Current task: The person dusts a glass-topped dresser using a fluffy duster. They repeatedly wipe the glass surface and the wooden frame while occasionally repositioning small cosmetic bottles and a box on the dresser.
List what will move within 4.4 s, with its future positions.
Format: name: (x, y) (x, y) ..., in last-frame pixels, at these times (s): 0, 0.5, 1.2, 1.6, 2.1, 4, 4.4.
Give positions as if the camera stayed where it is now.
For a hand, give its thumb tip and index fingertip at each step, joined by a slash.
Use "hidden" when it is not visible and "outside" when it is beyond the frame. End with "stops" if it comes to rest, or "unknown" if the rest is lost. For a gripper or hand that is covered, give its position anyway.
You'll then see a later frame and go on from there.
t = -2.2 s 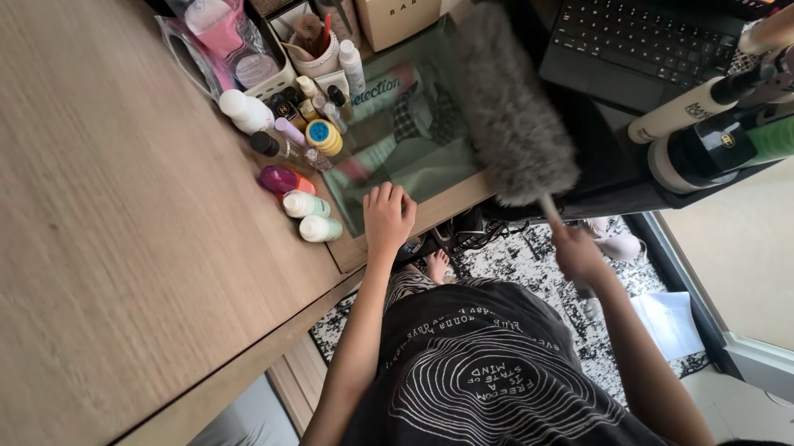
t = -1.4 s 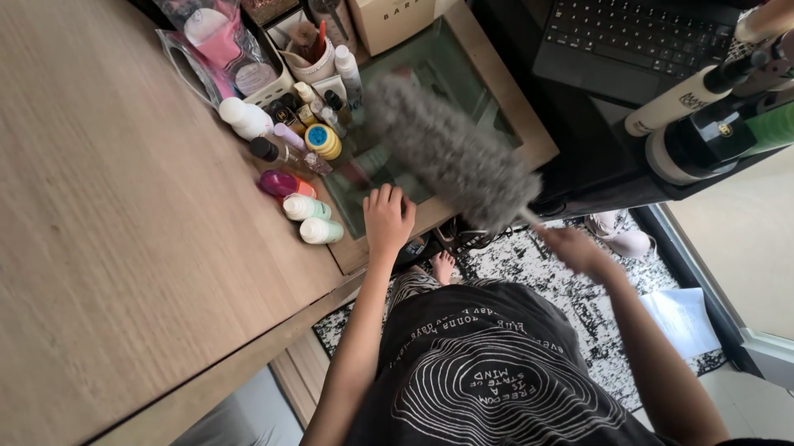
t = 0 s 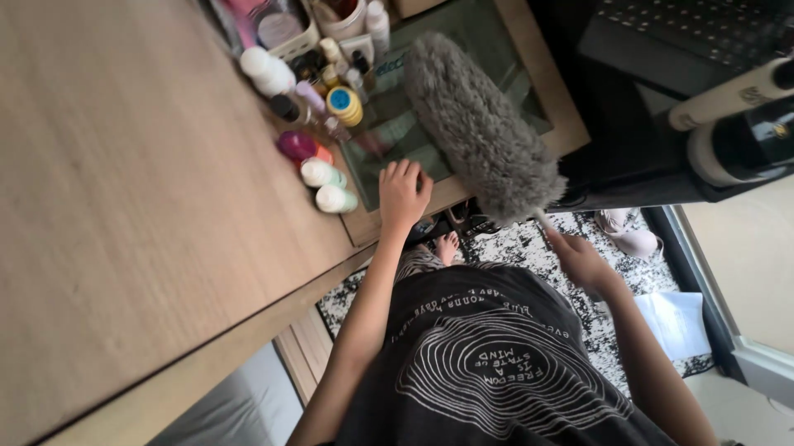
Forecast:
fluffy grey duster: (486, 133) (484, 134) (505, 124) (503, 127) (479, 148) (515, 155) (513, 154)
left hand: (422, 178)/(418, 181) (425, 191)/(422, 200) (369, 209)/(340, 187) (349, 224)/(340, 192) (349, 222)/(339, 194) unknown
right hand: (549, 234)/(554, 260) (553, 233)/(569, 261) (570, 226)/(588, 257) (564, 232)/(575, 259) (555, 241)/(566, 261) (562, 258)/(567, 288) (552, 259)/(556, 284)

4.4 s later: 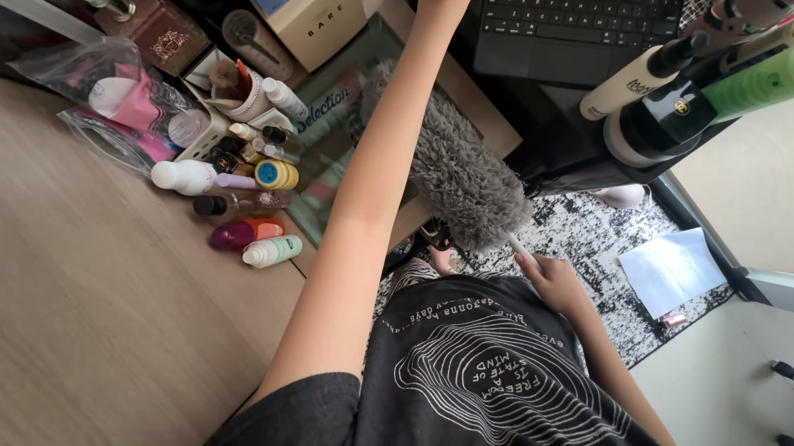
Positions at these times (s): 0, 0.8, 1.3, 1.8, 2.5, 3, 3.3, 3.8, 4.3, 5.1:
fluffy grey duster: (454, 167) (450, 163) (445, 159) (451, 162) (429, 141) (429, 144) (431, 142) (427, 137) (436, 158) (432, 161)
mint green bottle with white cap: (272, 250) (272, 250) (272, 250) (272, 250) (265, 252) (274, 247) (280, 250) (300, 243) (396, 83) (510, 53)
right hand: (517, 261)/(529, 283) (512, 255)/(524, 275) (508, 250)/(520, 269) (513, 239)/(533, 260) (520, 224)/(542, 240) (515, 232)/(529, 236) (513, 233)/(526, 240) (502, 237)/(513, 246) (501, 240)/(518, 259) (501, 250)/(516, 258)

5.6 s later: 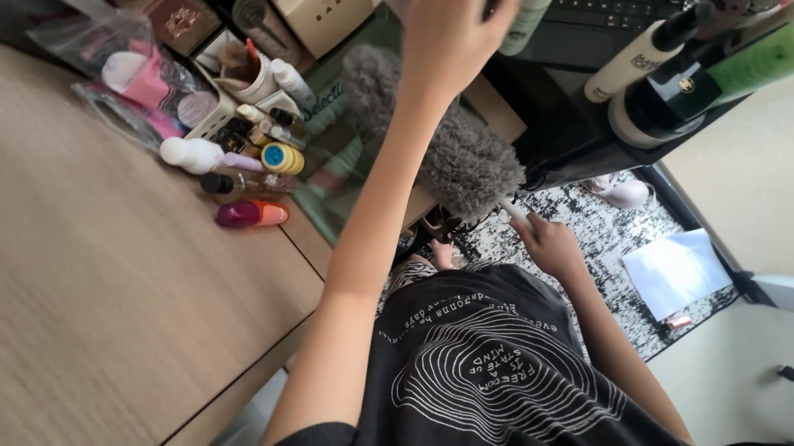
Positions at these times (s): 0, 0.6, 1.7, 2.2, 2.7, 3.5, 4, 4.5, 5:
fluffy grey duster: (449, 142) (471, 105) (426, 173) (425, 194) (422, 205) (404, 214) (419, 247) (423, 217) (435, 186)
right hand: (514, 226)/(526, 240) (532, 210)/(554, 241) (528, 234)/(556, 254) (531, 245)/(556, 261) (527, 258)/(552, 277) (496, 292)/(516, 317) (516, 292)/(538, 312) (531, 266)/(548, 287) (537, 247)/(553, 271)

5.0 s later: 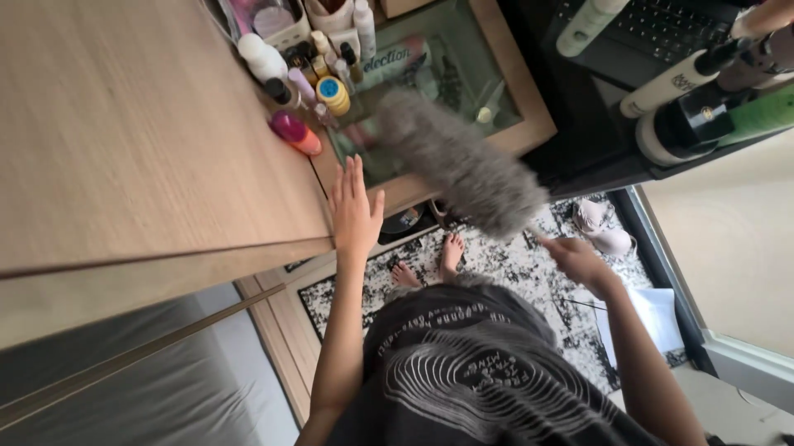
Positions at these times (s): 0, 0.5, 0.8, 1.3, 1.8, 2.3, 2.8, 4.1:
fluffy grey duster: (462, 164) (492, 128) (463, 126) (451, 135) (456, 134) (457, 135) (456, 158) (487, 112)
left hand: (381, 191)/(356, 157) (381, 197)/(354, 164) (382, 201)/(354, 167) (383, 200)/(358, 170) (381, 200)/(358, 170) (382, 203)/(363, 172) (385, 193)/(371, 167) (379, 205)/(371, 189)
right hand: (539, 240)/(548, 263) (561, 221)/(564, 240) (534, 212)/(537, 234) (526, 213)/(536, 241) (522, 219)/(530, 242) (521, 221)/(527, 246) (530, 234)/(533, 253) (523, 219)/(528, 247)

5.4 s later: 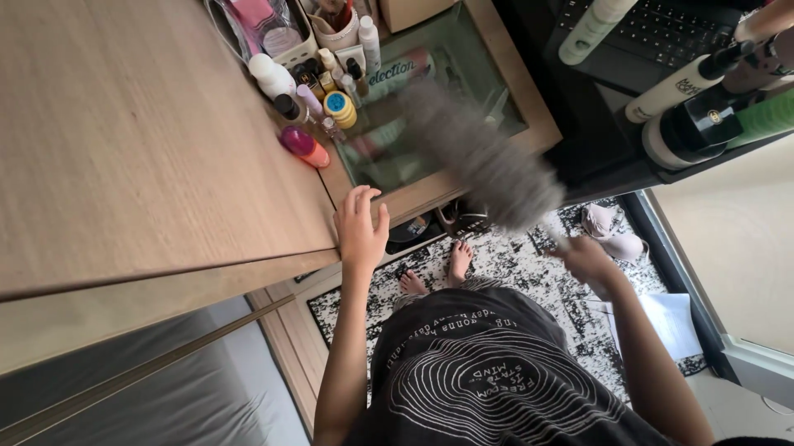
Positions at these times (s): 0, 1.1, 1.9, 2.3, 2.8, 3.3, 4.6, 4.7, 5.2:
fluffy grey duster: (484, 155) (516, 123) (432, 195) (464, 146) (427, 189) (468, 144) (454, 171) (486, 130) (462, 100)
left hand: (381, 207)/(377, 194) (379, 207)/(375, 196) (380, 206)/(376, 196) (380, 203)/(369, 179) (381, 201)/(363, 176) (383, 205)/(369, 178) (384, 205)/(367, 176) (393, 206)/(376, 179) (467, 236)/(445, 210)
right hand: (549, 252)/(551, 259) (551, 223)/(557, 250) (516, 250)/(529, 276) (516, 238)/(529, 265) (512, 254)/(524, 278) (530, 261)/(529, 247) (536, 241)/(546, 266) (542, 222)/(550, 249) (473, 221)/(456, 214)

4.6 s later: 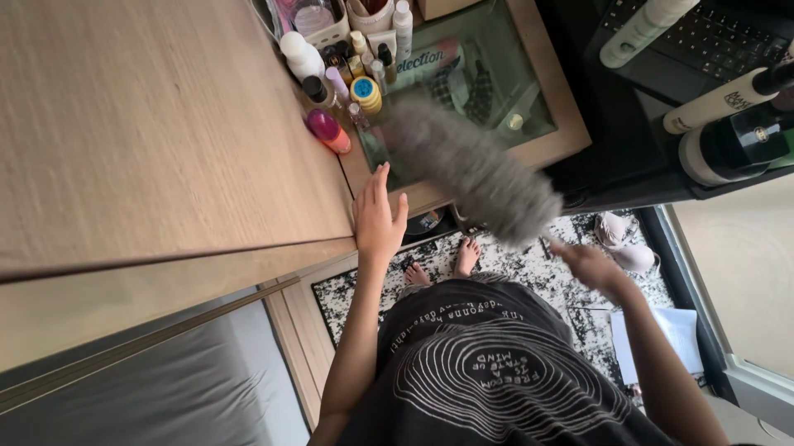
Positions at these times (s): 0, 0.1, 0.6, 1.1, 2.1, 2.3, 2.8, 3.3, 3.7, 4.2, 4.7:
fluffy grey duster: (474, 167) (511, 128) (492, 95) (488, 133) (471, 113) (490, 137) (438, 128) (439, 154) (452, 179) (460, 124) (482, 116)
left hand: (403, 196)/(388, 165) (412, 198)/(398, 168) (484, 235)/(462, 206) (445, 245)/(434, 242) (451, 229)/(436, 224) (447, 237)/(434, 234) (428, 243)/(425, 254) (404, 272)/(402, 270) (395, 289)/(388, 284) (431, 236)/(418, 231) (458, 229)/(440, 226)
right hand: (552, 245)/(560, 271) (561, 226)/(566, 255) (490, 219)/(473, 211) (533, 137)/(545, 116) (536, 137)/(546, 115) (535, 142)/(547, 122) (537, 140)/(548, 111) (538, 139)/(547, 111) (535, 139)/(547, 112) (540, 141)/(548, 114) (541, 140)/(551, 115)

